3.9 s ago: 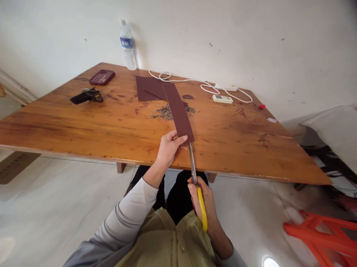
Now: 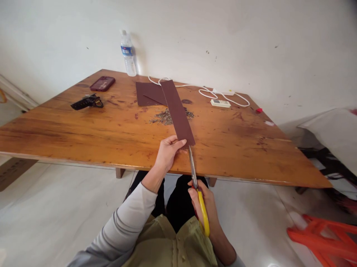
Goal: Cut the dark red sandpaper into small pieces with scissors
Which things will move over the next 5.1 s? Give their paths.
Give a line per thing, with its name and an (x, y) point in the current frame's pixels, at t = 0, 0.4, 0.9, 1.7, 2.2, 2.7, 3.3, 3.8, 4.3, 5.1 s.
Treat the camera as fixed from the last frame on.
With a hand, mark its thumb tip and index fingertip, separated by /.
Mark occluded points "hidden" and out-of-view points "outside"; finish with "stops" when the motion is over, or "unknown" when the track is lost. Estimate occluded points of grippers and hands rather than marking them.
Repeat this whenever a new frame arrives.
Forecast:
dark red sandpaper strip: (178, 113) (176, 118) (179, 114) (181, 115) (182, 117) (184, 118) (183, 120) (179, 116) (177, 114) (175, 118)
scissors with yellow and red handles: hidden (198, 190) (202, 190) (204, 189) (205, 188) (206, 188) (204, 189) (195, 188) stops

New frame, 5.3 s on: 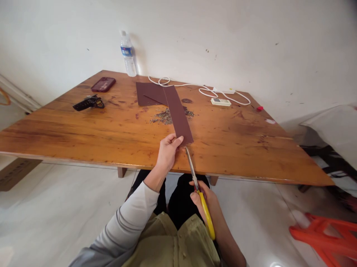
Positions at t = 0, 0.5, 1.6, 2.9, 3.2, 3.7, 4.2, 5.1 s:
scissors with yellow and red handles: (199, 190) (202, 188) (204, 187) hidden (199, 188) (201, 189) (203, 187) (206, 188)

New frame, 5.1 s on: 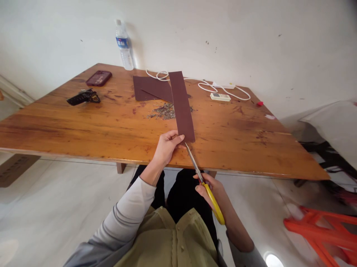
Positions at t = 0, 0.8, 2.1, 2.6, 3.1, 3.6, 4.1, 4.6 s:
dark red sandpaper strip: (182, 107) (183, 110) (175, 110) (175, 111) (174, 114) (180, 108) stops

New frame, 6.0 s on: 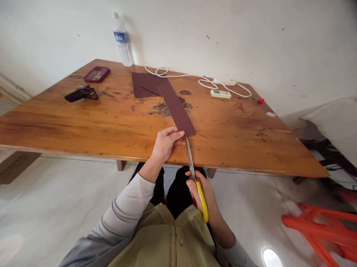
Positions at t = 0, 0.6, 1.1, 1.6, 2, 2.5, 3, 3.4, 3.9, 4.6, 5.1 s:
scissors with yellow and red handles: (196, 180) (196, 181) (199, 181) (201, 180) (202, 180) (202, 181) (198, 181) (194, 180) (194, 181) (202, 181) (203, 180)
right hand: (187, 181)/(186, 176) (186, 181)/(187, 181) (190, 185)/(190, 177) (192, 183)/(192, 176) (193, 183)/(192, 177) (192, 182)/(194, 179) unknown

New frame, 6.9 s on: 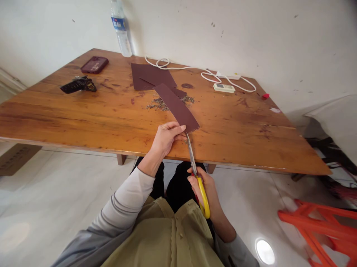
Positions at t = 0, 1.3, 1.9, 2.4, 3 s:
scissors with yellow and red handles: (197, 176) (208, 175) (209, 175) (201, 177) (196, 177)
right hand: (187, 177)/(187, 174) (200, 179)/(198, 172) (201, 179)/(200, 176) (193, 180)/(191, 175) (187, 178)/(187, 174)

